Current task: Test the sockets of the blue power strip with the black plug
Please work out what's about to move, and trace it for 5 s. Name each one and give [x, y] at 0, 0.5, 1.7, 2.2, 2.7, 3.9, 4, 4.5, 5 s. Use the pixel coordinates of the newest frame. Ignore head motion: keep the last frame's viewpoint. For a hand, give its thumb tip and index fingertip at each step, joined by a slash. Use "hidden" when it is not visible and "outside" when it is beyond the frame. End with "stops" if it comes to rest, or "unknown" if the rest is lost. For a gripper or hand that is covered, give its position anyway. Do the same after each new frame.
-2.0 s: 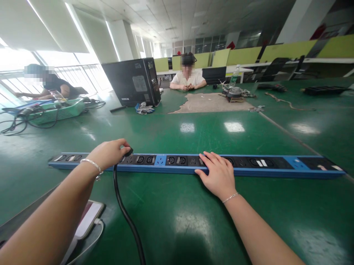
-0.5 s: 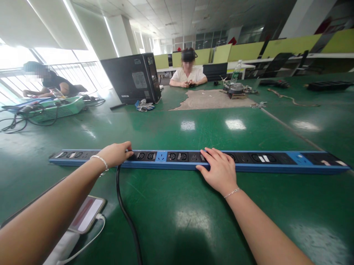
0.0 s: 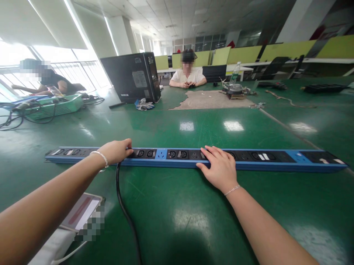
black plug with cord: [129, 152] [129, 153] [129, 152] [123, 131] [158, 151] [160, 153] [160, 152] [159, 152] [172, 149]
left hand: [132, 151]/[129, 150] [132, 150]/[129, 149] [132, 150]/[129, 150] [124, 129]/[120, 130] [160, 147]/[157, 148] [162, 150]/[159, 150] [163, 150]/[160, 150] [163, 149]/[159, 149] [177, 146]/[172, 147]

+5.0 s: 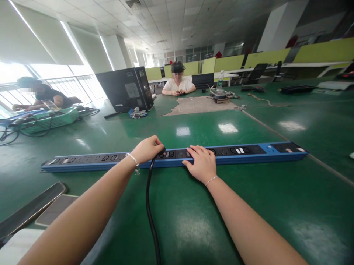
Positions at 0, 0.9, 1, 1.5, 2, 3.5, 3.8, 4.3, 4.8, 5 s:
black plug with cord: [160, 150] [183, 153] [183, 153] [185, 154] [186, 155] [181, 154] [184, 152] [227, 145] [226, 148] [227, 150]
left hand: [164, 147]/[161, 148] [182, 147]/[181, 147] [183, 147]/[181, 147] [183, 148]/[181, 147] [184, 150]/[182, 149] [173, 162]/[168, 150] stops
right hand: [185, 160]/[187, 150] [185, 161]/[187, 149] [185, 160]/[187, 149] [185, 160]/[187, 150] [185, 161]/[187, 150] [184, 155]/[178, 149] [185, 153]/[181, 146] [224, 141]/[224, 139] [224, 144]/[221, 141] [224, 147]/[221, 143]

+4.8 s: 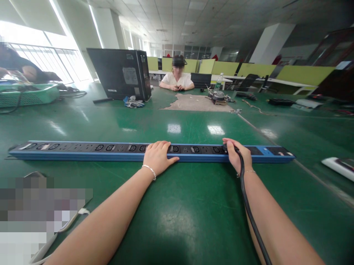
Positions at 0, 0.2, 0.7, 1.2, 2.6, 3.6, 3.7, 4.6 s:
black plug with cord: [229, 147] [230, 148] [231, 149] [231, 150] [264, 148] [262, 148] stops
right hand: [229, 143]/[224, 140] [228, 146]/[224, 142] [227, 149]/[227, 140] [226, 148]/[227, 143] [261, 147]/[260, 142] [258, 146]/[257, 142] [258, 146]/[257, 142] [255, 149]/[253, 145]

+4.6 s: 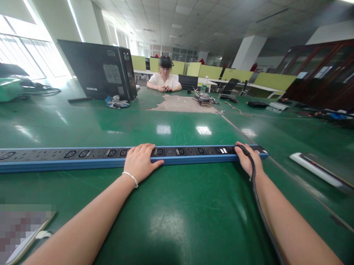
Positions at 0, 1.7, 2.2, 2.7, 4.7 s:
black plug with cord: [241, 149] [249, 148] [251, 149] hidden [251, 144]
right hand: [236, 148]/[235, 144] [246, 147]/[245, 145] [247, 148]/[247, 145] unknown

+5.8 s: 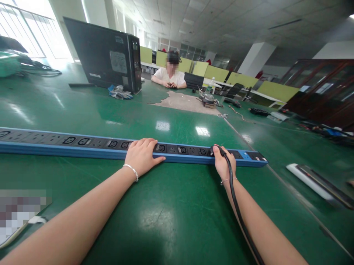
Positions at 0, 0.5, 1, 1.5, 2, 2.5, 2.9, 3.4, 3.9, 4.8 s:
black plug with cord: [217, 150] [216, 152] [216, 152] [222, 149] [195, 149] [177, 145] [177, 145] [175, 149] stops
right hand: [215, 148]/[213, 147] [212, 152]/[213, 147] [213, 152]/[214, 147] [226, 149]/[222, 146] [196, 150]/[195, 143] [175, 143]/[175, 142] [173, 142]/[174, 143] [172, 150]/[176, 143] [172, 152]/[175, 141] [171, 151]/[171, 143]

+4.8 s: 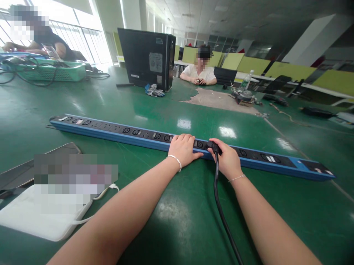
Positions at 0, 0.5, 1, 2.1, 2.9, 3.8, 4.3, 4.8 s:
black plug with cord: [214, 147] [214, 146] [213, 147] [225, 141] [180, 138] [179, 139] stops
left hand: [203, 154]/[196, 139] [203, 154]/[196, 139] [203, 153]/[196, 139] [186, 151]/[178, 134] [176, 139]/[183, 130] [183, 143]/[183, 135] [183, 135]/[177, 138] [181, 137]/[176, 136]
right hand: [210, 149]/[209, 140] [210, 148]/[211, 140] [208, 148]/[211, 141] [221, 141]/[222, 135] [178, 138]/[179, 136] [202, 157]/[200, 143] stops

